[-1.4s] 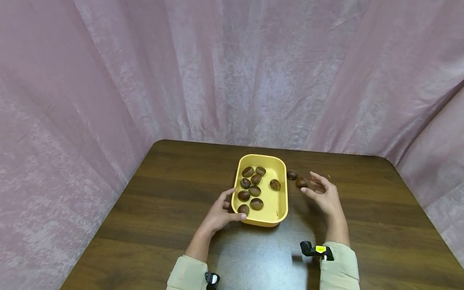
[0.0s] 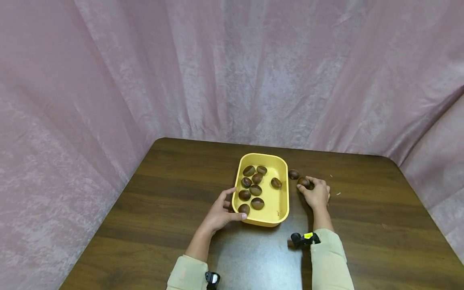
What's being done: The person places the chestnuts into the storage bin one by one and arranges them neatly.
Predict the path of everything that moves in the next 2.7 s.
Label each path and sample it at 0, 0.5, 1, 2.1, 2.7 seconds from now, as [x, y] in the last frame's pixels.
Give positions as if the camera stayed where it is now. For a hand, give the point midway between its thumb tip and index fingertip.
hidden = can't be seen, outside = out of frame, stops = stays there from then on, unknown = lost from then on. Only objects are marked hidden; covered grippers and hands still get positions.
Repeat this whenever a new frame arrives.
brown chestnut: [304, 182] [306, 186] [304, 189] [292, 187] [274, 192]
right hand: [300, 181] [302, 185] [300, 189] [287, 188] [271, 193]

